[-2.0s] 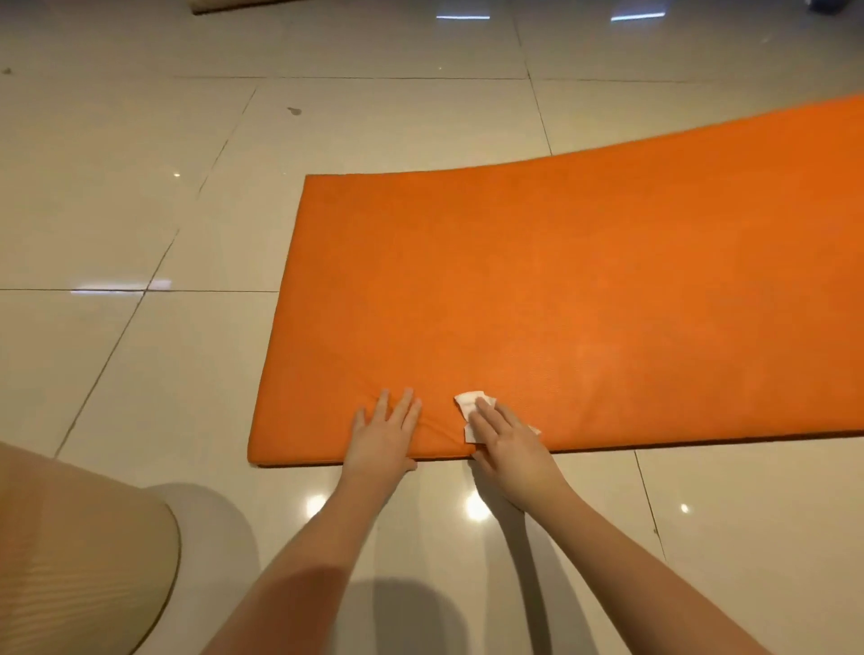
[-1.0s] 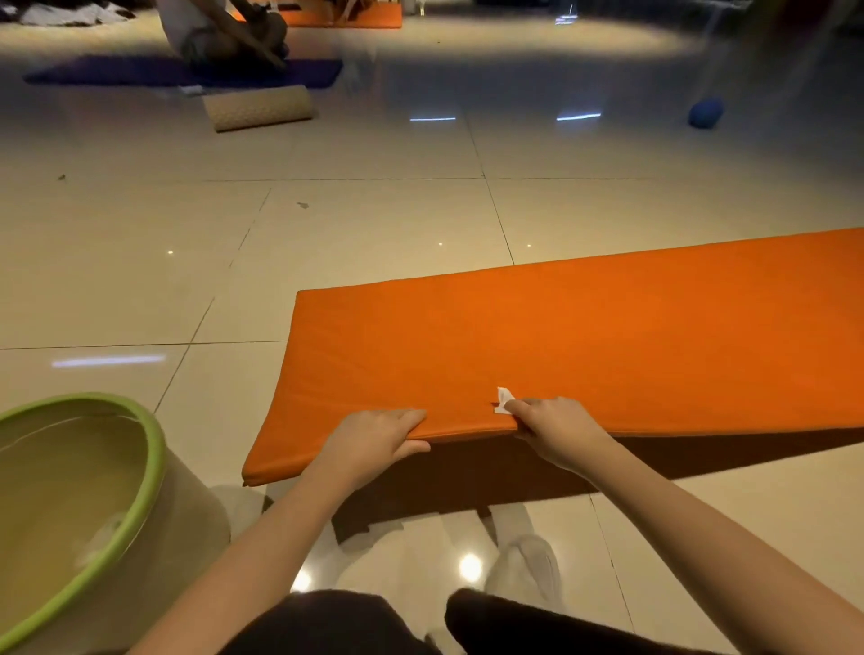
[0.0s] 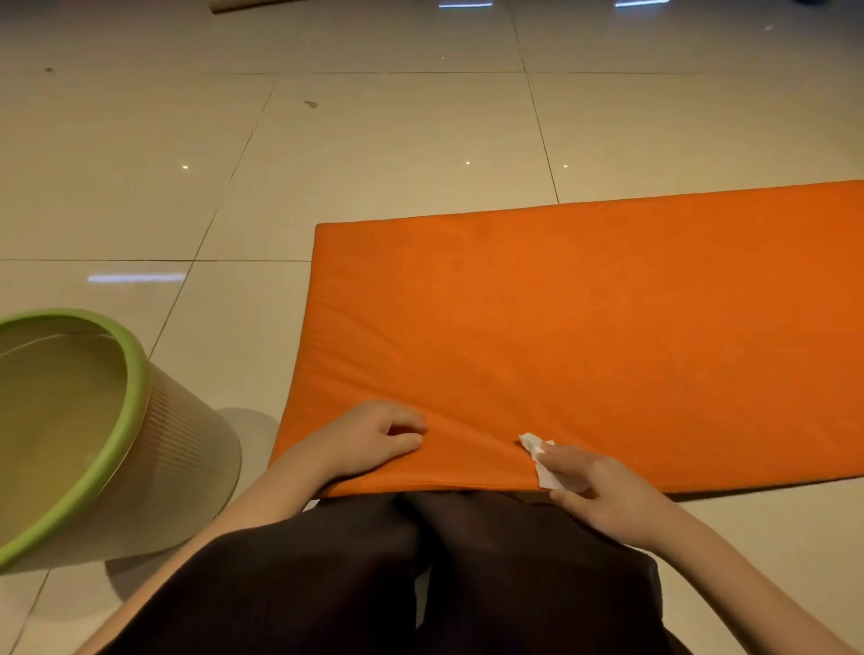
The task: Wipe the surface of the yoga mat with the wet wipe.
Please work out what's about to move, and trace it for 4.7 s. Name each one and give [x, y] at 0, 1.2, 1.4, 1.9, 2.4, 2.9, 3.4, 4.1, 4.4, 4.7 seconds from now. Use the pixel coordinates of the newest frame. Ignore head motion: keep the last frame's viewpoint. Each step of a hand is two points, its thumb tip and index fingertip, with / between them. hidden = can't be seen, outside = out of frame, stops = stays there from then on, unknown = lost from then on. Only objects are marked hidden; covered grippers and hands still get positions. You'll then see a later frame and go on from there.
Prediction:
white wet wipe: [540, 458] [378, 438] [393, 425] [331, 459] [319, 453] [284, 501] [310, 415] [317, 388] [317, 383] [317, 393]
orange yoga mat: [607, 348] [485, 336] stops
left hand: [422, 434]/[431, 420] [344, 411]/[351, 392] [338, 414]/[341, 391] [311, 429]/[321, 405] [284, 453]/[291, 422] [277, 460]/[286, 430] [292, 440]/[293, 419] [326, 429]/[304, 402] stops
right hand: [544, 489]/[524, 449] [408, 452]/[382, 436] [407, 439]/[388, 417] [358, 466]/[330, 449] [343, 461]/[316, 441] [322, 493]/[284, 487] [325, 422]/[309, 405] [322, 403]/[319, 376] [326, 403]/[321, 373] [332, 414]/[324, 385]

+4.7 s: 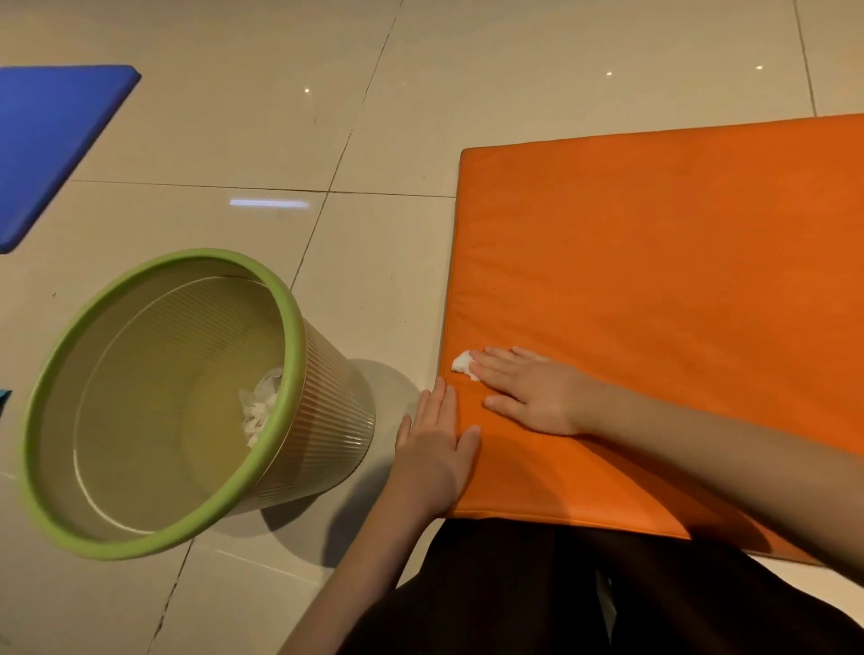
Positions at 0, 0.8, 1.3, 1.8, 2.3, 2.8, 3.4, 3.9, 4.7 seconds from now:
white wet wipe: [464, 363] [486, 340] [478, 308] [469, 310] [495, 282] [462, 278] [478, 266] [479, 220] [484, 222]
left hand: [473, 417]/[447, 376] [480, 374]/[451, 341] [479, 372]/[454, 339] [479, 370]/[458, 344] [477, 331]/[456, 302] [479, 330]/[455, 305] [481, 293]/[457, 265] [483, 292]/[457, 272] [493, 265]/[462, 234]
right hand: [483, 393]/[470, 353] [498, 374]/[490, 334] [481, 325]/[477, 292] [476, 337]/[471, 303] [494, 304]/[496, 270] [476, 300]/[464, 270] [495, 287]/[480, 260] [487, 242]/[484, 212] [498, 239]/[489, 213]

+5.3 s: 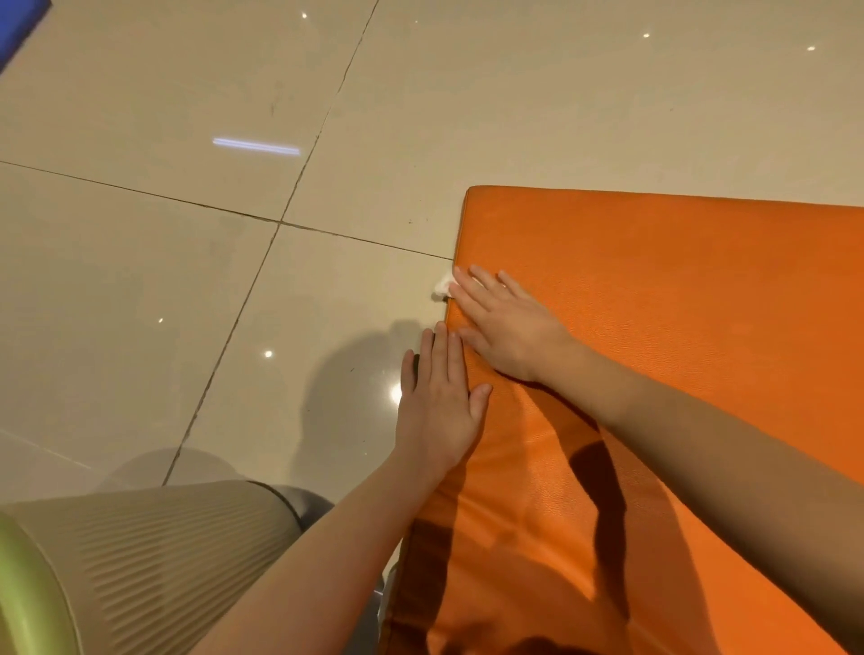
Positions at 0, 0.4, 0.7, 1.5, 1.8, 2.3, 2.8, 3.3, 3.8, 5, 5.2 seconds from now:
white wet wipe: [444, 288] [467, 267] [503, 220] [463, 203] [511, 189] [541, 180] [510, 210] [538, 220] [535, 275] [521, 282] [512, 330]
left hand: [482, 376]/[449, 340] [491, 372]/[454, 326] [503, 357]/[467, 301] [506, 359]/[492, 279] [503, 356]/[490, 279] [509, 367]/[488, 277] [508, 366]/[486, 277] [508, 369]/[486, 280] [511, 370]/[489, 281] [510, 370]/[487, 281] [510, 370]/[483, 287]
right hand: [459, 320]/[453, 272] [474, 305]/[474, 257] [503, 250]/[510, 207] [466, 227]/[473, 191] [501, 218]/[515, 181] [533, 211]/[550, 172] [500, 258]/[520, 208] [546, 255]/[548, 238] [543, 270]/[526, 244] [532, 293]/[528, 266] [519, 337]/[512, 312]

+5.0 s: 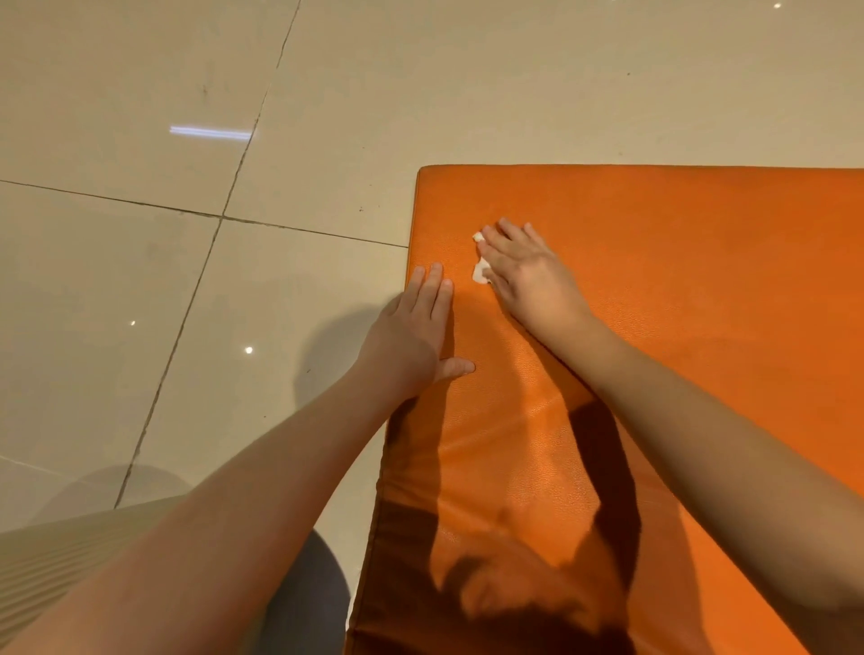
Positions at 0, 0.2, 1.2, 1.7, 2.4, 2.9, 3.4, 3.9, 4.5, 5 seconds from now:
white wet wipe: [482, 265] [474, 317] [477, 334] [477, 367] [478, 392] [472, 405] [455, 467] [460, 481] [446, 574] [469, 584]
left hand: [473, 358]/[444, 266] [473, 358]/[442, 273] [461, 380]/[432, 301] [458, 392]/[425, 314] [442, 401]/[425, 333] [434, 420]/[420, 356] [425, 437]/[414, 378] [425, 462]/[413, 404] [421, 480]/[410, 423] [425, 500]/[411, 441]
right hand: [493, 276]/[488, 248] [480, 323]/[473, 297] [478, 343]/[475, 314] [488, 371]/[478, 344] [493, 433]/[486, 373] [470, 443]/[468, 381] [467, 511]/[452, 440] [471, 513]/[457, 446] [461, 622]/[443, 538] [478, 630]/[462, 540]

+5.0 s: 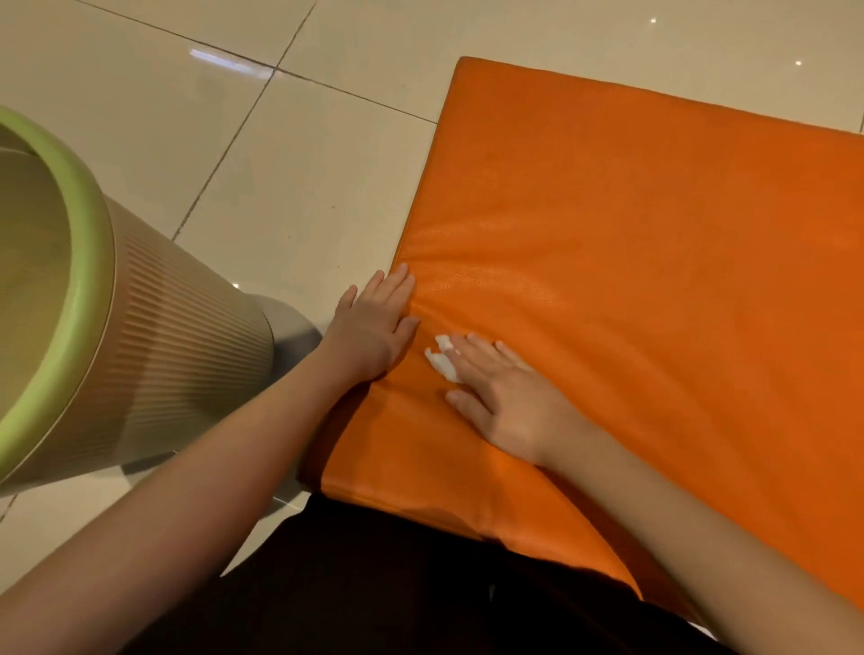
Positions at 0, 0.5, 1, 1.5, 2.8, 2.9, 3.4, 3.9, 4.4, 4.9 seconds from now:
white wet wipe: [443, 361] [450, 379] [415, 427] [439, 473] [532, 536] [531, 524] [522, 504] [515, 496] [506, 464] [514, 355]
left hand: [415, 311]/[411, 269] [421, 338]/[407, 289] [418, 342]/[403, 292] [416, 340]/[401, 289] [419, 334]/[404, 285] [424, 331]/[407, 284] [463, 352]/[435, 297] [464, 355]/[436, 297] [452, 349]/[438, 300] [448, 348]/[436, 300]
right hand: [445, 385]/[442, 336] [449, 407]/[444, 353] [433, 478]/[414, 416] [464, 519]/[433, 461] [568, 553]/[518, 532] [562, 544]/[517, 517] [547, 530]/[511, 485] [539, 534]/[507, 469] [512, 512]/[499, 436] [497, 377]/[515, 332]

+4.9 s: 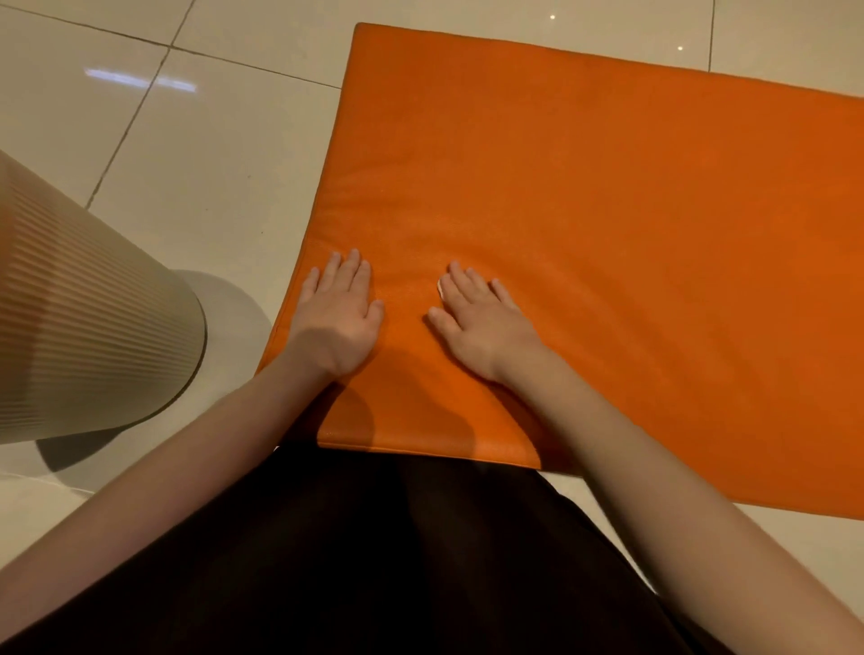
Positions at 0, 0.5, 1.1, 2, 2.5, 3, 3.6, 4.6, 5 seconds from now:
white wet wipe: [441, 289] [455, 259] [469, 227] [420, 222] [425, 218] [453, 164] [458, 140] [446, 99] [465, 88]
left hand: [379, 291]/[363, 250] [376, 292]/[363, 251] [396, 264]/[378, 231] [399, 266]/[384, 236] [406, 249]/[394, 212] [404, 246]/[393, 215] [407, 215]/[391, 186] [415, 203]/[408, 131] [415, 203]/[410, 132]
right hand: [427, 309]/[441, 271] [398, 319]/[409, 274] [451, 260]/[466, 222] [410, 261]/[423, 215] [426, 255]/[426, 208] [444, 200]/[455, 158] [448, 175]/[458, 135] [442, 130]/[449, 93] [454, 118]/[465, 82]

